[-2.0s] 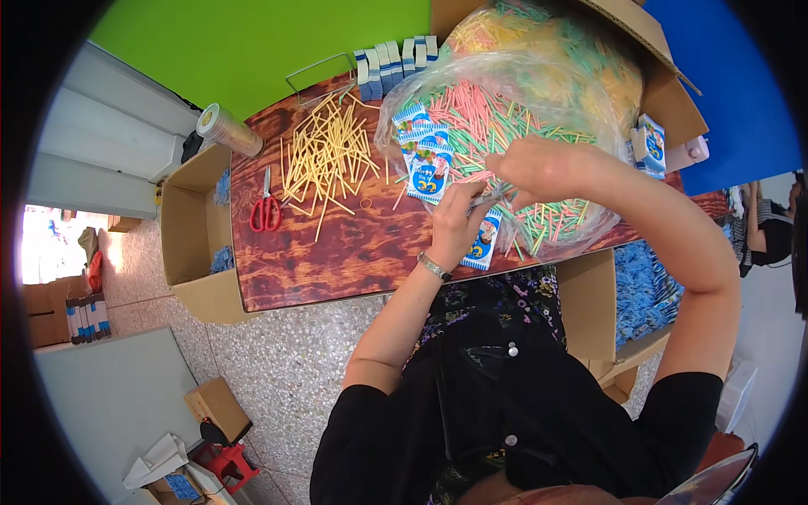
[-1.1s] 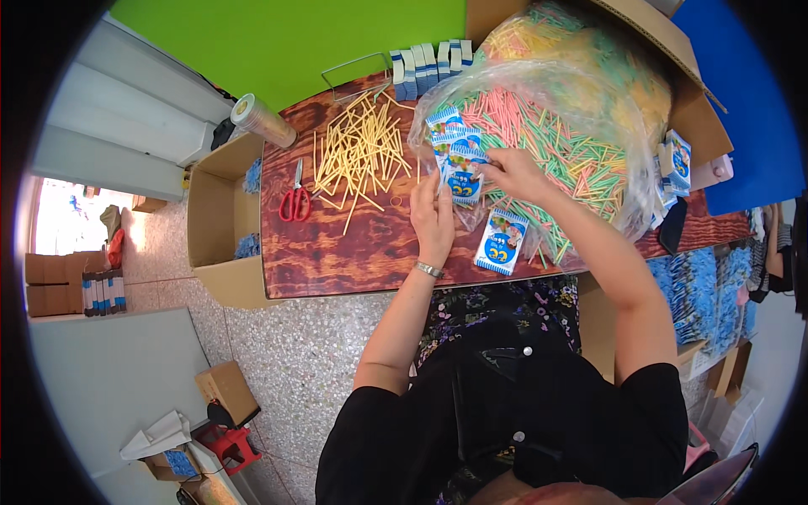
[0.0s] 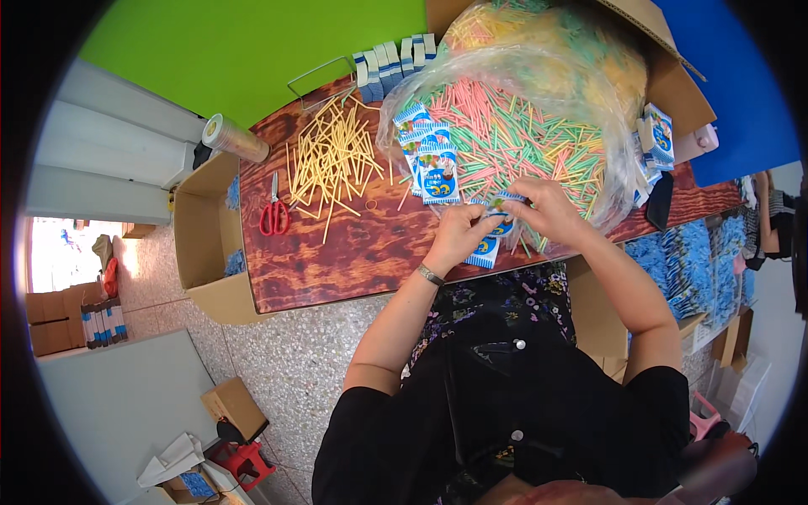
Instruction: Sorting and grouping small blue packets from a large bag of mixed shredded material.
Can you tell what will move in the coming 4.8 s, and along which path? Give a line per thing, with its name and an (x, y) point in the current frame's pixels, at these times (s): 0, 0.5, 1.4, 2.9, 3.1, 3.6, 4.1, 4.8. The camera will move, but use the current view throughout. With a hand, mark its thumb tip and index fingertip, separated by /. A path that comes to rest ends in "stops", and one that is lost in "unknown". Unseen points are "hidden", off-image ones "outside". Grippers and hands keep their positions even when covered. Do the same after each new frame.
blue and white candy packet: (501, 215) (506, 216) (489, 201) (484, 195) (487, 190) (437, 178) (435, 174) (437, 185)
blue and white candy packet: (482, 250) (482, 250) (482, 250) (482, 250) (482, 250) (482, 250) (482, 250) (484, 220)
bunch of pastel candy sticks: hidden (511, 132) (525, 137) (503, 174) (502, 170) hidden hidden hidden
left hand: (497, 221)/(489, 223) (507, 225)/(483, 230) (496, 208)/(477, 212) (500, 201)/(489, 175) (501, 204)/(482, 168) (436, 203)/(413, 178) (453, 207)/(454, 193) (488, 212)/(480, 216)
right hand: (507, 209)/(513, 202) (510, 152)/(515, 142) (530, 144)/(535, 152) (533, 183)/(508, 152) (521, 176)/(499, 152) (463, 166)/(462, 158) (487, 197)/(491, 181) (501, 204)/(507, 197)

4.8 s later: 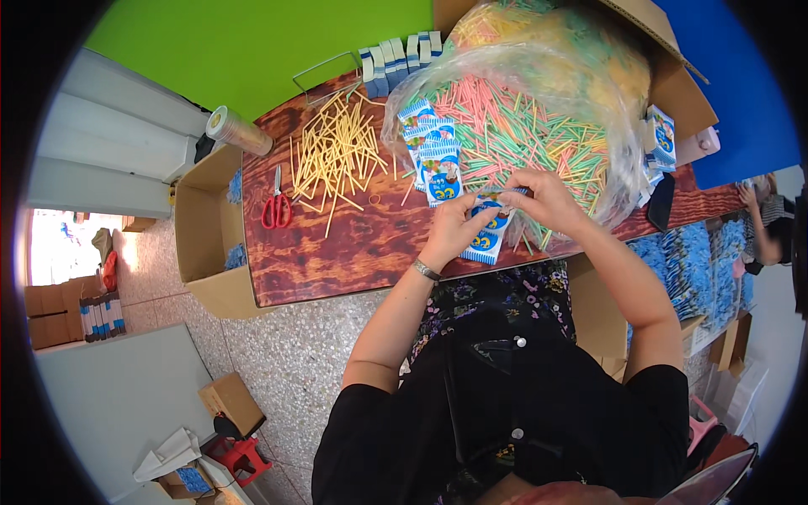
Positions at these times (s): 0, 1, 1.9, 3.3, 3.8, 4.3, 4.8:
blue and white candy packet: (490, 213) (507, 213) (502, 207) (497, 202) (492, 197) (487, 194) (490, 190)
bunch of pastel candy sticks: hidden hidden (545, 125) (546, 159) (532, 160) (512, 178) (502, 176)
left hand: (492, 208)/(484, 212) (506, 224)/(491, 223) (503, 219)/(489, 218) (501, 214)/(486, 212) (496, 202)/(477, 199) (493, 198)/(480, 193) (502, 195)/(491, 177)
right hand: (506, 200)/(511, 193) (512, 141)/(512, 136) (545, 139)/(545, 130) (550, 149)/(543, 156) (534, 177)/(544, 177) (533, 187)/(535, 175) (529, 191)/(513, 158)

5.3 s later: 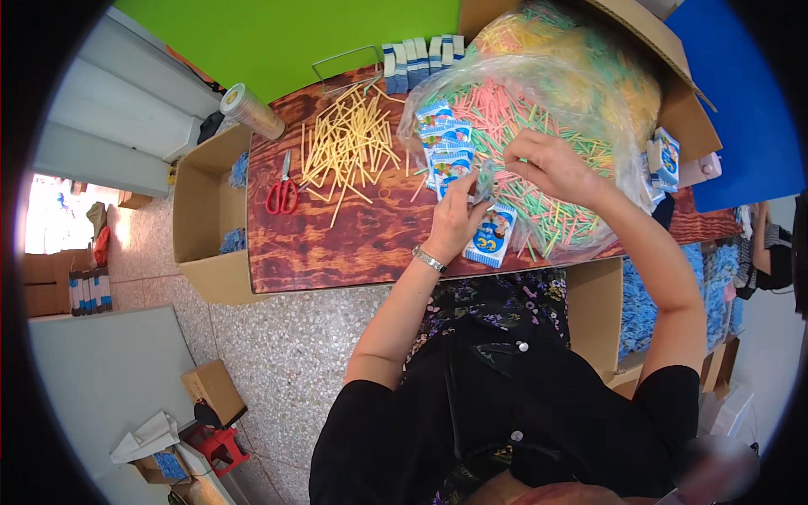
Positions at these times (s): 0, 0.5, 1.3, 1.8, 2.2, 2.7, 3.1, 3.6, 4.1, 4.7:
blue and white candy packet: (481, 184) (455, 190) (450, 187) (453, 196) stops
blue and white candy packet: (491, 235) (491, 235) (499, 221) (500, 215) (504, 217) (505, 219) (510, 219) (522, 213) (527, 210) (497, 214)
bunch of pastel candy sticks: hidden hidden hidden hidden hidden hidden (534, 127) (540, 166) (536, 172) (520, 164)
left hand: (491, 206)/(478, 174) (450, 210)/(432, 183) (478, 216)/(474, 199) (496, 228)/(491, 223) (506, 235)/(491, 232) (509, 239)/(497, 235) (511, 240)/(498, 235) (522, 227)/(521, 214) (530, 219)/(527, 207) (504, 224)/(496, 217)
right hand: (514, 173)/(508, 161) (465, 173)/(471, 168) (512, 203)/(508, 196) (513, 212)/(513, 201) (504, 176)/(501, 157) (502, 173)/(502, 161) (528, 138)/(523, 136) (541, 154)/(533, 151) (536, 165)/(530, 159) (523, 176)/(520, 171)

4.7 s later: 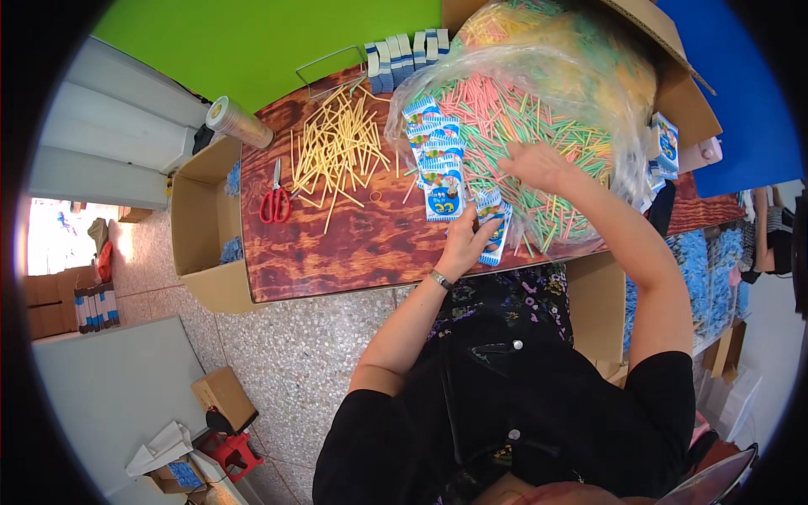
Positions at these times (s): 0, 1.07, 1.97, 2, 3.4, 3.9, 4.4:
blue and white candy packet: (489, 212) (490, 210) (500, 210) (500, 210) (503, 212) (505, 204) (486, 193)
bunch of pastel candy sticks: (514, 157) (572, 160) (575, 160) (577, 161) (522, 193) (516, 196) hidden
left hand: (499, 220)/(491, 213) (497, 218)/(485, 211) (507, 220)/(491, 214) (506, 220)/(490, 214) (494, 220)/(497, 202) (493, 217)/(497, 193) (493, 205)/(485, 180)
right hand: (517, 169)/(514, 164) (571, 170)/(570, 164) (574, 170)/(577, 167) (575, 167)/(579, 163) (541, 202)/(553, 192) (535, 198)/(546, 190) (507, 189)/(484, 161)

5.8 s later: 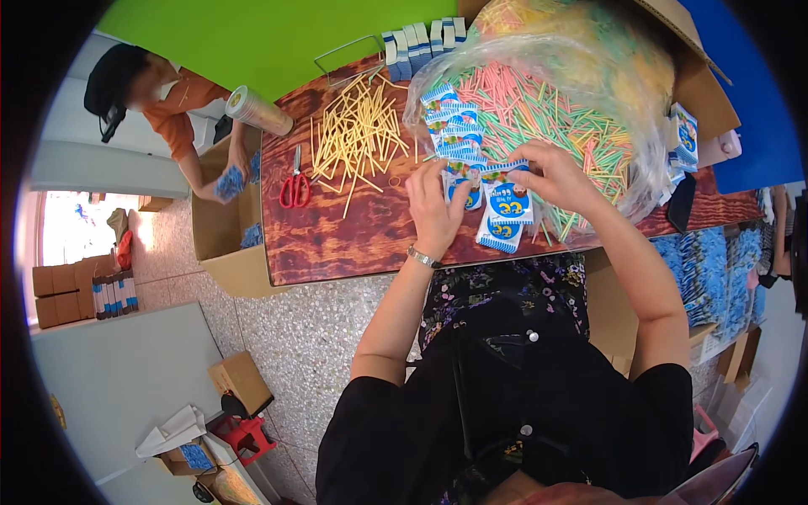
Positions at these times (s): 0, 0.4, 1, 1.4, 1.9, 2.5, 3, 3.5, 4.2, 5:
blue and white candy packet: (508, 196) (513, 208) (504, 197) (504, 192) (511, 180) (510, 180) (521, 179) (497, 173) (458, 194) (459, 188)
blue and white candy packet: (500, 232) (500, 232) (500, 232) (500, 232) (500, 232) (500, 232) (500, 232) (500, 232) (500, 217) (512, 206)
bunch of pastel candy sticks: hidden hidden hidden (544, 111) (561, 154) (540, 154) (540, 167) hidden hidden hidden
left hand: (466, 186)/(447, 164) (510, 210)/(500, 216) (509, 208)/(496, 215) (506, 203)/(496, 206) (506, 193)/(501, 194) (507, 183)/(500, 177) (514, 183)/(506, 172) (492, 184)/(491, 179) (469, 211)/(467, 201) (511, 210)/(506, 206)
right hand: (511, 178)/(512, 167) (520, 197)/(517, 186) (526, 147)/(528, 137) (539, 133)/(535, 125) (561, 153)/(555, 154) (557, 164)/(563, 152) (570, 163)/(562, 154) (519, 172)/(512, 159) (513, 201)/(519, 184) (529, 190)/(527, 182)

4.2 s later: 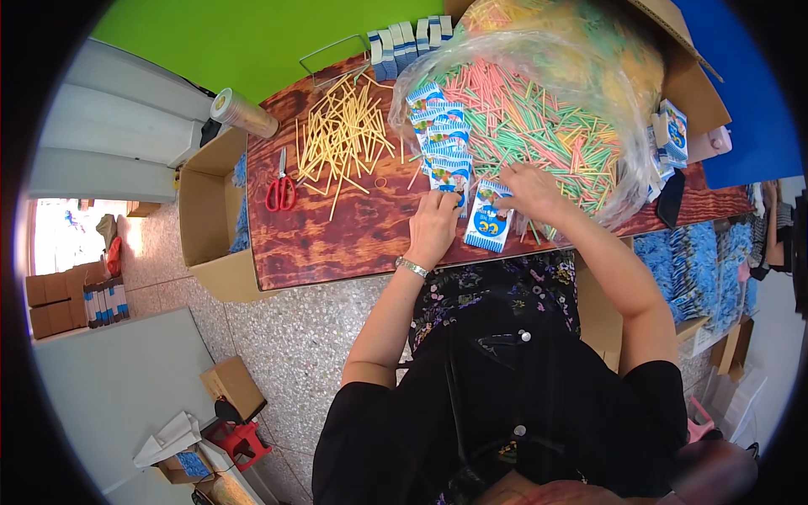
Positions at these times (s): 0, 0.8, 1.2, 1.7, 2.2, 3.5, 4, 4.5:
blue and white candy packet: (490, 216) (502, 204) (504, 195) (511, 196) (504, 190) (493, 178) (502, 177) (501, 173)
bunch of pastel candy sticks: hidden hidden hidden hidden (519, 116) (520, 154) (520, 164) (514, 156)
left hand: (459, 210)/(457, 200) (501, 208)/(496, 205) (508, 204)/(500, 204) (510, 215)/(488, 214) (505, 210)/(484, 210) (498, 187)/(484, 181) (491, 189)/(491, 176) (506, 180)/(497, 166)
right hand: (503, 199)/(509, 182) (519, 189)/(517, 181) (507, 189)/(511, 174) (521, 141)/(519, 132) (515, 135)/(516, 130) (539, 168)/(545, 155) (544, 167)/(546, 162) (534, 159)/(509, 132)

